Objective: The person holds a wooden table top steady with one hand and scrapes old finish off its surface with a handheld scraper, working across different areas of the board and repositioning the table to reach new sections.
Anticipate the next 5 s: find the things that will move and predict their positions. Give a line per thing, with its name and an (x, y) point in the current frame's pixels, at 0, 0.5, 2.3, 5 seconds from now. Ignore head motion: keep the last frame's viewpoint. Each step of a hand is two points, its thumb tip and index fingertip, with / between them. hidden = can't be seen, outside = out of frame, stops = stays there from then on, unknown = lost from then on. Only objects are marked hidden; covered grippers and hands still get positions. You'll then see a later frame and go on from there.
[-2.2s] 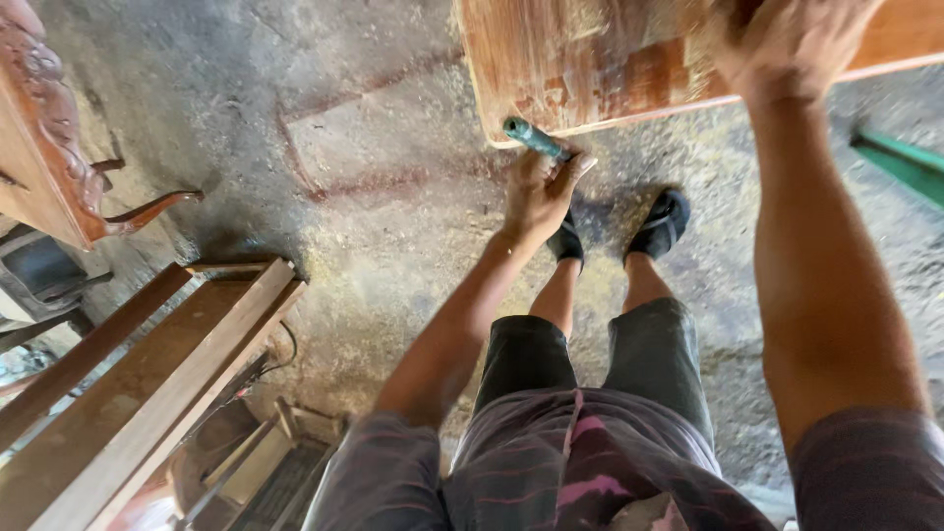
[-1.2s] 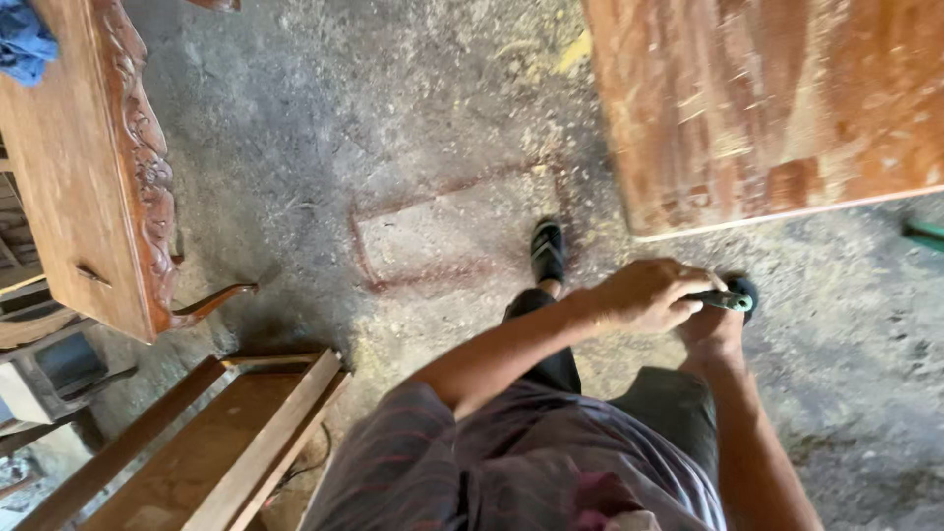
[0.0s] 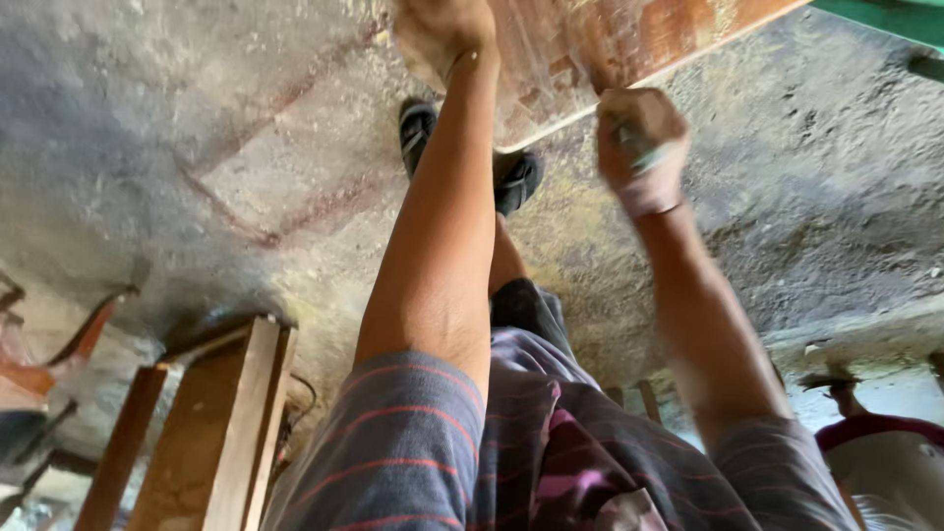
green-handled metal scraper: (631, 139) (743, 83) (613, 117) (607, 90)
left hand: outside/(399, 10) outside/(406, 21) outside/(419, 14) unknown
right hand: (629, 88)/(628, 96) (667, 77)/(666, 85) (624, 65)/(606, 76) (621, 130)/(620, 94)

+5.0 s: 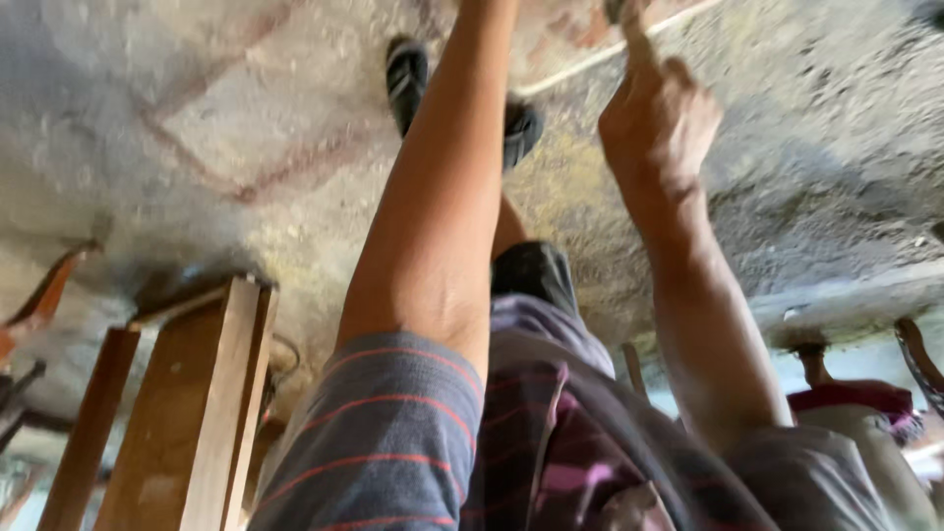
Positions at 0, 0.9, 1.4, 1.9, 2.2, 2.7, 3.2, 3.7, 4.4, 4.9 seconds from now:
green-handled metal scraper: (625, 24) (609, 18) (612, 63) (616, 25) outside outside outside outside outside outside
right hand: (638, 73)/(639, 30) (629, 73)/(628, 15) (627, 80)/(614, 17) (635, 61)/outside (661, 38)/outside outside outside outside outside outside

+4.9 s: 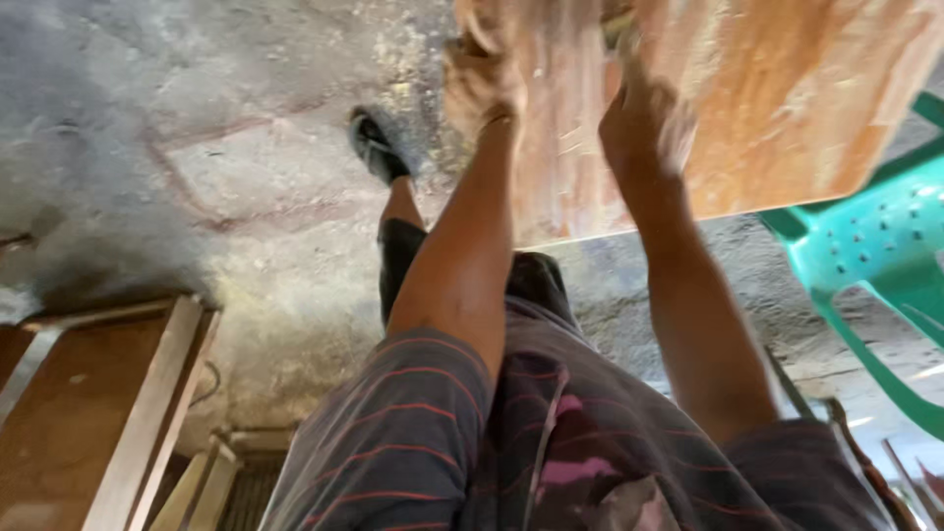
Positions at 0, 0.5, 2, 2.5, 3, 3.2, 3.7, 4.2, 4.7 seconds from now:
green-handled metal scraper: (625, 47) hidden (637, 19) (651, 17) outside (638, 193) (640, 184) (653, 94) hidden
left hand: (480, 13)/(466, 44) (478, 3)/(468, 36) (494, 14)/(484, 52) (486, 10)/(478, 46) (489, 15)/(481, 54) (485, 20)/(475, 57) (486, 23)/(474, 60) stops
right hand: (627, 76)/(628, 42) (634, 14)/outside (650, 61)/(647, 24) (659, 63)/(653, 47) (661, 53)/(662, 16) (640, 177)/(640, 145) (644, 173)/(645, 139) (655, 121)/(654, 79) (647, 39)/outside

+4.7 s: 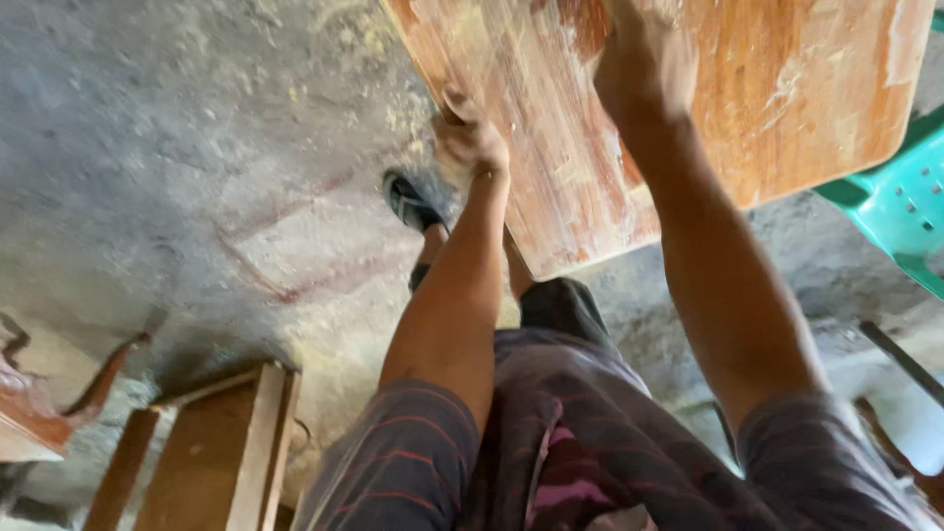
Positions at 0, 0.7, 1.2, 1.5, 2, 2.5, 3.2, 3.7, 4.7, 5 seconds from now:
green-handled metal scraper: hidden hidden (590, 63) (598, 59) (611, 53) (630, 113) (624, 42) (636, 149) (577, 296) (553, 267)
left hand: (453, 84)/(458, 114) (454, 86)/(456, 113) (457, 85)/(461, 112) (456, 83)/(462, 105) (465, 77)/(472, 107) (463, 81)/(469, 112) (459, 79)/(463, 108) (450, 70)/(454, 106) (244, 231)/(247, 226) (255, 216)/(246, 187)
right hand: (620, 53)/(611, 6) (599, 80)/(588, 45) (607, 97)/(592, 73) (615, 84)/(601, 60) (625, 86)/(613, 62) (628, 99)/(620, 76) (635, 69)/(627, 49) (640, 180)/(637, 154) (572, 317)/(588, 290) (548, 284)/(560, 254)

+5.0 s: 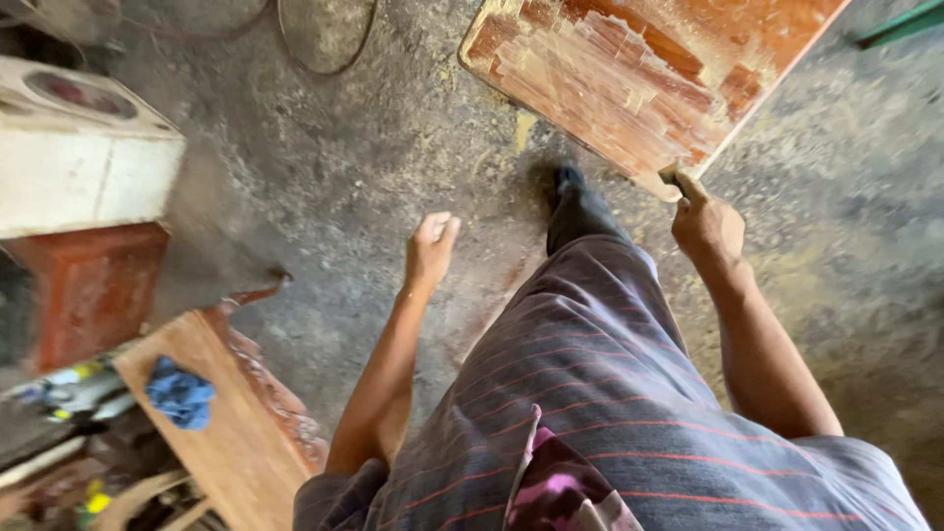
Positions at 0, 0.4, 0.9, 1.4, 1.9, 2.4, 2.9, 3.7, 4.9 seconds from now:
green-handled metal scraper: (679, 183) (658, 158) (625, 193) (616, 191) (606, 190) (607, 195) (608, 200) hidden hidden
left hand: (456, 222)/(450, 215) (517, 136)/(513, 112) (558, 17)/outside outside outside outside outside stops
right hand: (685, 199)/(678, 169) (652, 178)/(656, 149) (614, 185)/(628, 180) (602, 193)/(603, 194) (604, 188)/(613, 190) (612, 197)/(615, 198) (602, 200)/(612, 204) (601, 203)/(606, 205) (617, 184)/(624, 185)

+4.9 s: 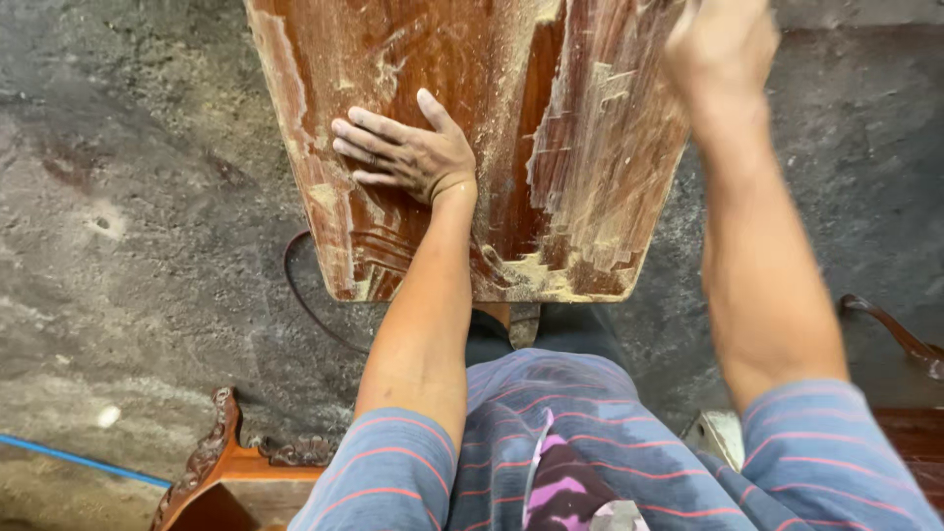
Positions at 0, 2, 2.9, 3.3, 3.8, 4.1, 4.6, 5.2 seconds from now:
green-handled metal scraper: hidden hidden (623, 225) (567, 194) (540, 164) (500, 226) (514, 173) (533, 66)
left hand: (421, 93)/(347, 110) (424, 91)/(348, 109) (437, 95)/(367, 96) (574, 212)/(570, 205) (544, 178)/(525, 161) (509, 248)/(495, 215) (522, 179)/(515, 140) (540, 125)/(534, 109)
right hand: (694, 5)/outside outside (619, 247)/(635, 217) (592, 229)/(593, 196) (589, 167)/(574, 147) (609, 84)/(643, 15) (616, 78)/(638, 14) (619, 77)/(636, 16)

